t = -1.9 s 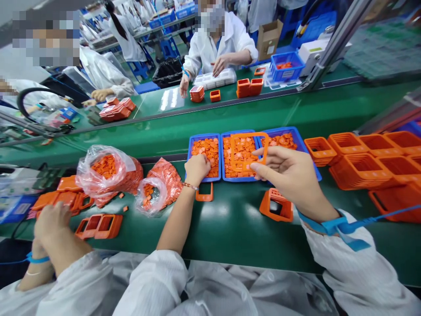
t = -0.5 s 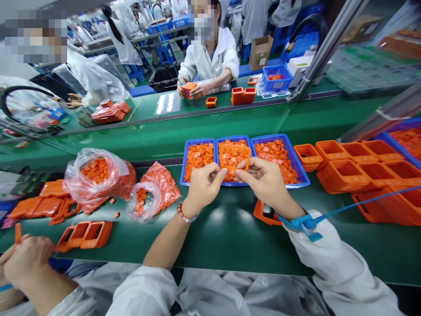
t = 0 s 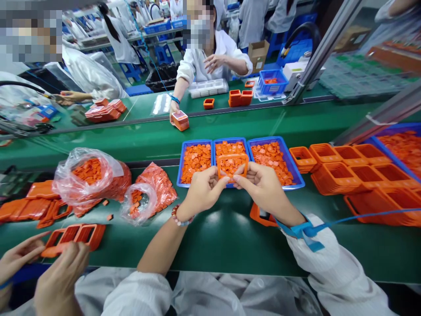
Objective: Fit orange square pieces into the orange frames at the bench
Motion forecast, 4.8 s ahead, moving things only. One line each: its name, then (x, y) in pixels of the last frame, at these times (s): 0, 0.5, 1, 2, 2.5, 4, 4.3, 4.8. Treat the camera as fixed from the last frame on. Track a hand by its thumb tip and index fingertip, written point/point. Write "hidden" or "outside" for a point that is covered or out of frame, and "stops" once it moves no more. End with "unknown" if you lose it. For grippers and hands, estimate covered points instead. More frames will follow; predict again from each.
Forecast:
orange plastic frame: (232, 169) (230, 168) (232, 167) (232, 165) (218, 182) (197, 197) stops
left hand: (231, 178)/(223, 184) (226, 173)/(219, 185) (224, 177)/(224, 196) (226, 176)/(221, 197) (216, 200)/(217, 188) (193, 207)/(198, 198) (202, 216)/(206, 200) (236, 218)/(240, 205)
right hand: (231, 176)/(235, 178) (241, 165)/(234, 186) (245, 166)/(238, 189) (234, 174)/(236, 199) (218, 192)/(226, 213) (239, 182)/(248, 201) (258, 179)/(262, 194) (272, 206)/(264, 199)

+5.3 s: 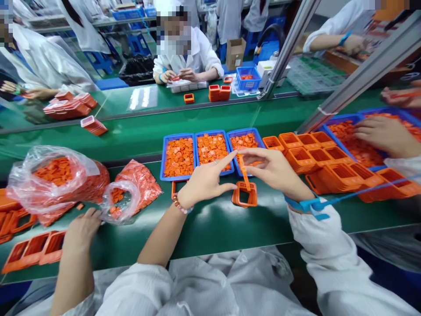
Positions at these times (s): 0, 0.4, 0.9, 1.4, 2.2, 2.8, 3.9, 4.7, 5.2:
orange plastic frame: (243, 170) (206, 148) (203, 147) (205, 146) (209, 157) (208, 146) (217, 142) (210, 154) (206, 149)
left hand: (234, 186)/(234, 155) (213, 160)/(216, 158) (210, 158)/(212, 154) (211, 151)/(214, 152) (218, 159)/(217, 149) (211, 151)/(212, 146) (212, 168)/(212, 167) (213, 158)/(214, 158) (214, 157)/(198, 141)
right hand: (242, 169)/(236, 157) (233, 153)/(233, 153) (237, 153)/(234, 155) (219, 152)/(221, 151) (217, 150)/(222, 151) (215, 150)/(219, 155) (221, 147)/(227, 146) (216, 150)/(217, 155) (217, 151)/(217, 156)

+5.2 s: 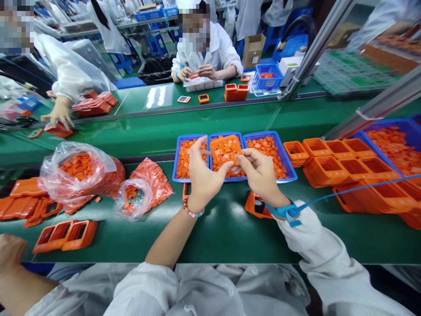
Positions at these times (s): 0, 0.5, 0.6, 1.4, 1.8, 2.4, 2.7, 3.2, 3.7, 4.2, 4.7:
orange plastic frame: (226, 154) (229, 151) (240, 145) (242, 145) (241, 147) (240, 146) (240, 146) (234, 151) (231, 157) (235, 153) (238, 159)
left hand: (232, 161)/(215, 144) (213, 147)/(216, 149) (201, 143)/(207, 146) (196, 156)/(194, 163) (199, 149)/(198, 156) (205, 152)/(198, 150) (215, 155)/(219, 154) (231, 164)/(227, 166) (229, 165)/(221, 169) (229, 164)/(219, 175) (227, 164)/(220, 185)
right hand: (236, 156)/(235, 161) (234, 162)/(241, 157) (240, 156)/(248, 152) (242, 155)/(253, 152) (239, 157)/(251, 152) (239, 156)/(251, 151) (240, 156)/(250, 151) (234, 162)/(243, 158) (232, 170)/(233, 167) (235, 166)/(234, 165) (249, 159)/(235, 174)

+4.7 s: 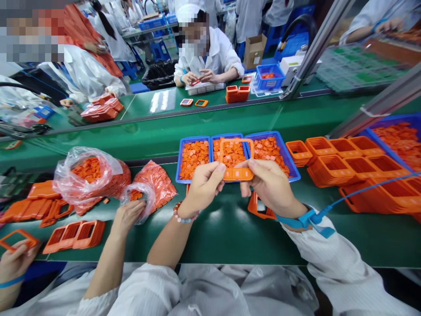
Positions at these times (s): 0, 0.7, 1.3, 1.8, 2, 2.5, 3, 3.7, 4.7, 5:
orange plastic frame: (237, 160) (238, 165) (209, 184) (194, 196) stops
left hand: (227, 165)/(220, 185) (226, 171)/(219, 192) (206, 202)/(212, 192) (191, 209)/(195, 203) (192, 205)/(195, 200) (193, 208)/(195, 196) (189, 202)/(190, 194) (187, 200)/(188, 193) stops
right hand: (247, 159)/(235, 174) (250, 166)/(233, 181) (223, 183)/(220, 197) (224, 184)/(220, 191) (225, 183)/(221, 190) (226, 186)/(223, 188) (227, 187)/(223, 187) stops

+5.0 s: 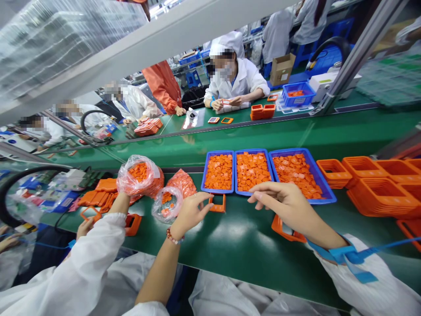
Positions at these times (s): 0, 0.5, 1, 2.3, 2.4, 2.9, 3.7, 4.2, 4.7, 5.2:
orange plastic frame: (289, 228) (289, 228) (289, 228) (272, 183) (272, 182) (242, 164) (240, 164) (249, 170) stops
left hand: (212, 204)/(214, 199) (212, 204)/(214, 198) (212, 202)/(213, 196) (272, 205)/(265, 171) (272, 196)/(269, 172) (241, 175)/(246, 172) (238, 171)/(237, 176) (246, 172)/(248, 187) (247, 175)/(250, 175) (248, 176)/(250, 193)
right hand: (252, 195)/(248, 195) (253, 195)/(249, 196) (282, 188)/(280, 188) (265, 179)/(267, 168) (262, 177)/(266, 173) (287, 170)/(284, 167) (285, 167)/(282, 169) (258, 173)/(256, 174) (254, 175)/(256, 174) (254, 177)/(257, 171)

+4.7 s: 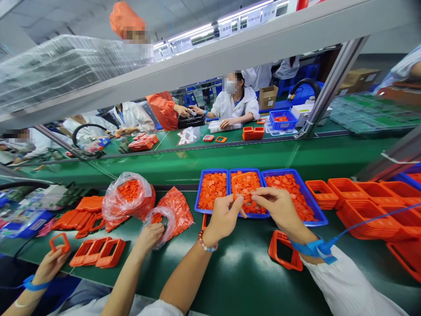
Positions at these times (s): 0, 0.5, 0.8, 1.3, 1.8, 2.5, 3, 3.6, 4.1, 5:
orange plastic frame: (245, 194) (246, 194) (248, 195) (248, 193) (260, 184) (260, 184) (259, 185) (259, 185) (260, 184) (262, 182)
left hand: (242, 197)/(245, 197) (243, 199)/(246, 216) (245, 201)/(246, 214) (244, 198)/(243, 211) (240, 203)/(239, 200) (242, 202)/(238, 203) (239, 205)/(240, 209) (238, 205)/(242, 205) (237, 203)/(243, 201) (237, 197)/(241, 198)
right hand: (249, 197)/(251, 196) (249, 200)/(252, 192) (250, 201)/(255, 202) (248, 201)/(251, 204) (258, 193)/(259, 195) (258, 193)/(260, 196) (256, 193)/(259, 197) (257, 194)/(259, 196) (258, 193)/(260, 196) (260, 190)/(263, 193)

